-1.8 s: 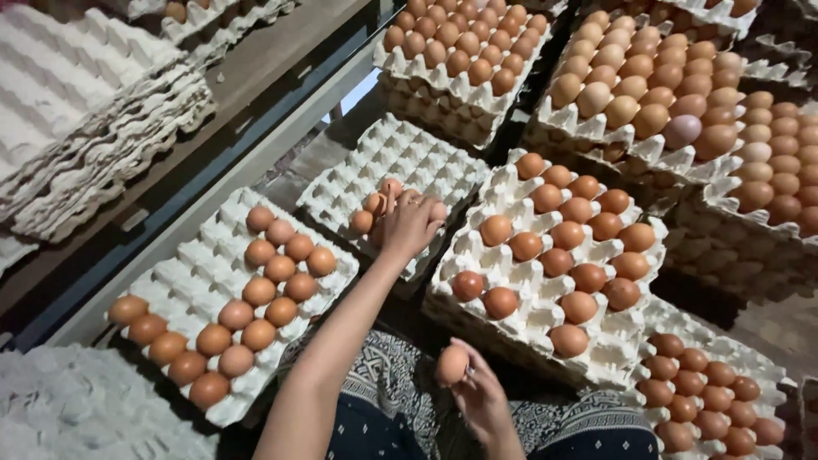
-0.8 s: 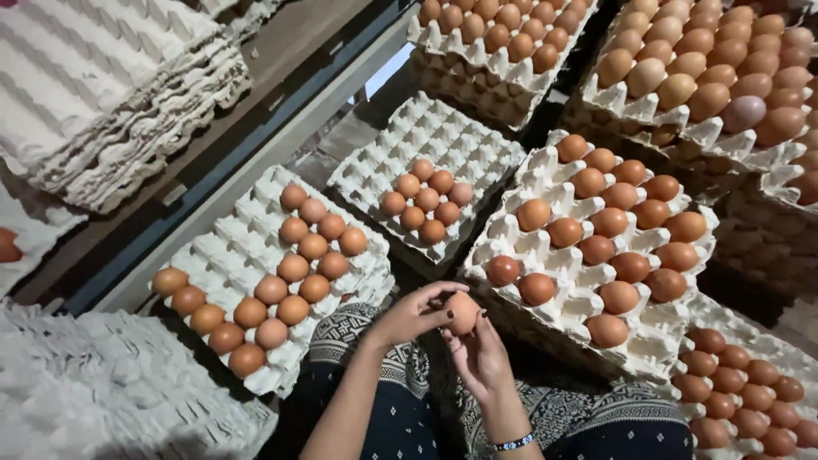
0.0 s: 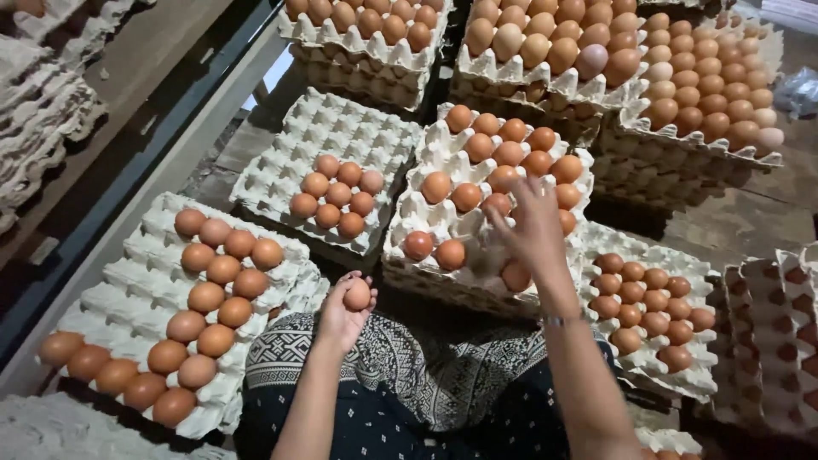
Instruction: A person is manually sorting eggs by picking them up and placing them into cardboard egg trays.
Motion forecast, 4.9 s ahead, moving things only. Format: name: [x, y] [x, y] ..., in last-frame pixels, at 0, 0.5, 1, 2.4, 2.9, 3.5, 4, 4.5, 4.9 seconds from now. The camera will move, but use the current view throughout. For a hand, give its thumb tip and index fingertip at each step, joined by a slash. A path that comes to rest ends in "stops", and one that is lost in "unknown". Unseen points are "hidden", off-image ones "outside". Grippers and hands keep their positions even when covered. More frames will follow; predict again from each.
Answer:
tan brown egg: [436, 187] [429, 190] [564, 153] hidden hidden [599, 207] [604, 190] [602, 199] [600, 206]
brown egg: [507, 155] [507, 155] [507, 155] [493, 162] [534, 186] stops
left hand: [351, 279]/[356, 274] [353, 279]/[356, 275] [355, 277]/[358, 273] [357, 276]/[361, 272] [356, 276]/[362, 274] [353, 279]/[358, 284] stops
right hand: [484, 210]/[497, 189] [423, 203]/[431, 184] [549, 155]/[555, 145] [485, 172]/[484, 133] [442, 213]/[438, 212] [599, 173]/[584, 176] [582, 163]/[590, 157] [570, 179]/[571, 164] [556, 202]/[568, 189]

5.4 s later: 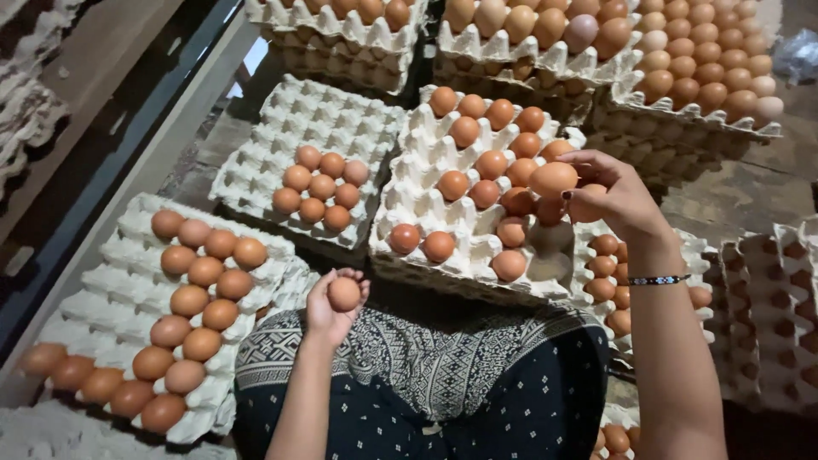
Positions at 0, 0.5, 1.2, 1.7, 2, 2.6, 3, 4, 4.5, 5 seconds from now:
light brown egg: [343, 294] [339, 335] [326, 369] [258, 303] [209, 264] [196, 278] hidden hidden [257, 185] [260, 188]
tan brown egg: [588, 201] [423, 318] [391, 329] [390, 334] [346, 310] [274, 173] [268, 170] stops
orange-brown egg: [553, 179] [381, 313] [340, 334] [246, 263] [190, 219] [172, 239] [238, 142] [247, 162] stops
left hand: [332, 273]/[346, 273] [329, 309]/[372, 286] [324, 336]/[345, 307] [239, 261]/[244, 261] [179, 226]/[198, 231] [167, 240]/[170, 246] [247, 152]/[233, 137] [235, 146]/[238, 149] [260, 191]/[255, 174] [260, 189]/[255, 182]
right hand: [579, 195]/[564, 161] [400, 322]/[383, 289] [384, 264]/[361, 310] [399, 334]/[377, 317] [346, 314]/[336, 285] [267, 173]/[277, 169] [277, 184]/[278, 166] [337, 309]/[328, 306] stops

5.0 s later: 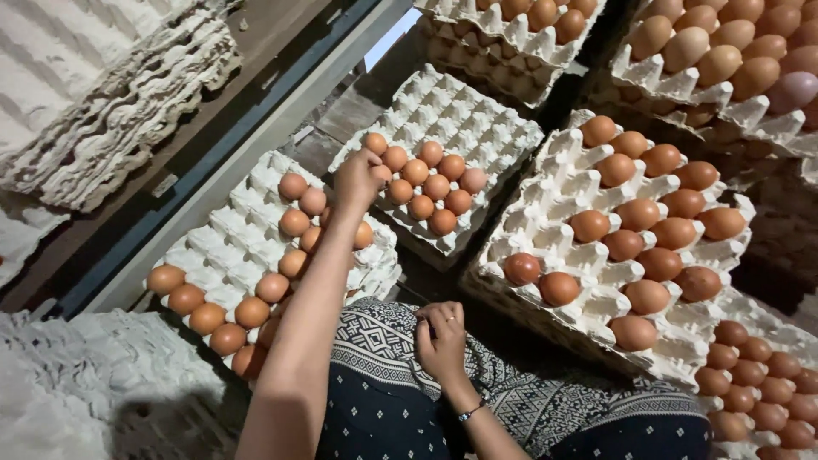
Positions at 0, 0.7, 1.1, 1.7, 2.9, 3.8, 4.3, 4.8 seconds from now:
dark reddish-brown egg: [521, 268] [521, 268] [509, 310] [493, 367] outside outside outside outside
reddish-brown egg: [559, 287] [559, 287] [557, 285] [508, 327] outside outside outside outside
light brown egg: [633, 332] [633, 332] [633, 332] [623, 386] outside outside [782, 457] [778, 456]
left hand: [380, 175]/[377, 167] [522, 274]/[542, 233] [553, 311]/[560, 270] [485, 310]/[517, 318] [641, 434]/[668, 455] [682, 457]/outside [671, 445]/outside [662, 445]/[691, 455]
right hand: [424, 322]/[416, 316] [446, 362]/[447, 331] [631, 347]/[674, 345] [650, 412]/[632, 361] outside outside outside outside

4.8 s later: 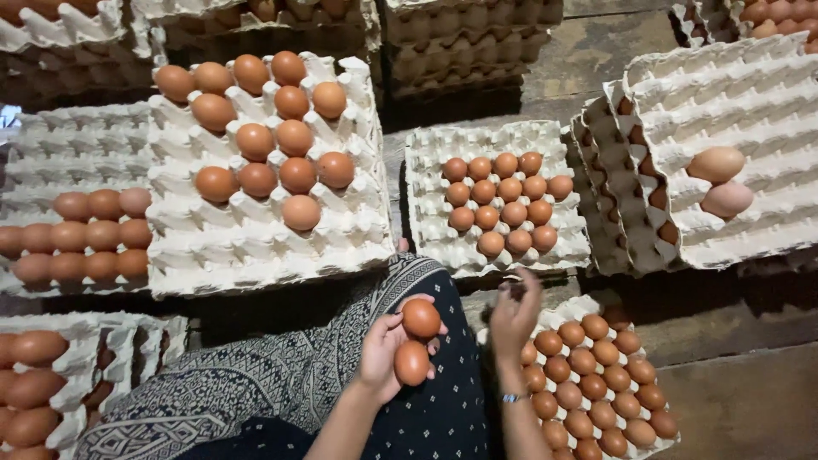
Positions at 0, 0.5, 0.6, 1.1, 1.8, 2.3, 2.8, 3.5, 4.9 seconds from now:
dark reddish-brown egg: [410, 362] [335, 381] [313, 393] outside outside outside outside outside hidden
reddish-brown egg: [421, 318] [331, 336] [308, 347] [30, 458] outside outside stops
left hand: [398, 315]/[431, 301] [302, 334]/[344, 314] [276, 348]/[317, 320] outside/[11, 459] outside outside outside outside outside
right hand: [504, 291]/[517, 268] [398, 333]/[394, 309] [379, 342]/[373, 322] [306, 393]/[299, 383] unknown

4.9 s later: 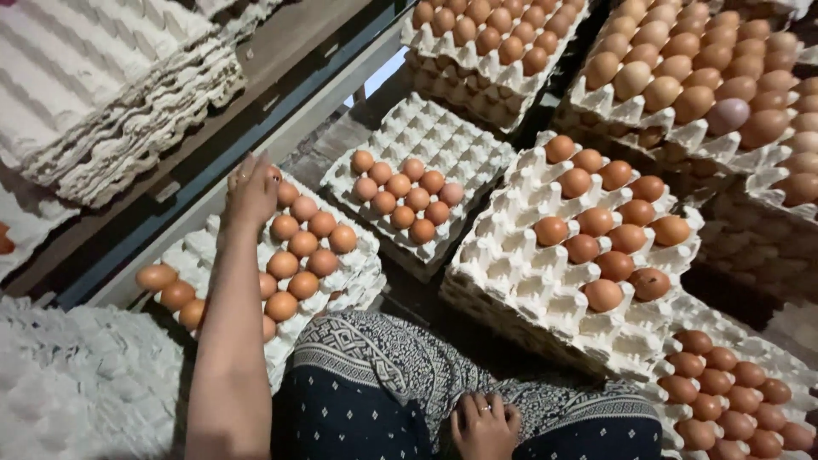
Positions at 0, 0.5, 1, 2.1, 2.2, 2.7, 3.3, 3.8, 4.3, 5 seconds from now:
orange-brown egg: [596, 221] [596, 221] [596, 221] [598, 222] [570, 232] [428, 310] [428, 322] [412, 331] [408, 343] [388, 341]
speckled brown egg: [649, 284] [649, 284] [649, 284] [649, 284] [649, 284] [649, 285] [564, 317] [462, 342] [456, 361] [435, 350]
left hand: [271, 180]/[267, 154] [278, 169]/[285, 164] [424, 151]/[422, 159] [599, 234]/[610, 204] [575, 254]/[590, 219] [424, 282]/[432, 290] [426, 317]/[432, 298] [405, 326]/[423, 307] [402, 325]/[411, 321] [383, 321]/[388, 319]
right hand: [459, 414]/[467, 399] [455, 409]/[460, 393] [452, 408]/[460, 394] [486, 416]/[474, 408] [528, 405]/[520, 395] [634, 308]/[656, 268] [577, 330]/[580, 296] [446, 351]/[457, 324] [466, 337]/[449, 342] [447, 320]/[435, 326]

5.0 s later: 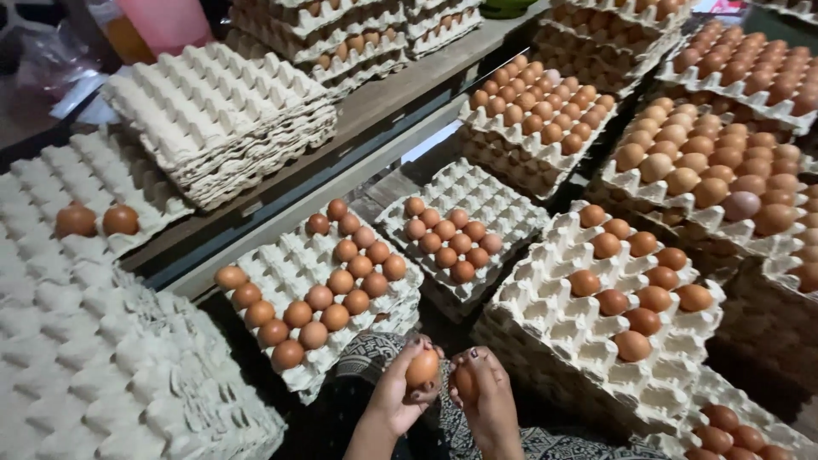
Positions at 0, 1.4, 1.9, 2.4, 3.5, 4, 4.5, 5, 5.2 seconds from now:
orange-brown egg: [422, 368] [322, 261] [330, 261] [326, 265] [321, 273] stops
speckled brown egg: [465, 381] [415, 350] [374, 258] [335, 234] [326, 243] [326, 243] [326, 243] [326, 243] hidden
pinkish-brown egg: [612, 302] [612, 302] [612, 302] [612, 302] [612, 302] [612, 302] [623, 303] outside outside
left hand: [419, 348]/[424, 346] [329, 268]/[322, 252] [335, 273]/[328, 253] [331, 277]/[324, 258] [315, 280]/[316, 260] [543, 302]/[565, 262] [612, 328]/[628, 292] outside outside
right hand: [478, 352]/[466, 358] [414, 366]/[417, 332] [361, 271]/[377, 247] [327, 239]/[336, 234] [474, 429]/[484, 398] [468, 424]/[481, 395] [485, 436]/[485, 409] outside outside

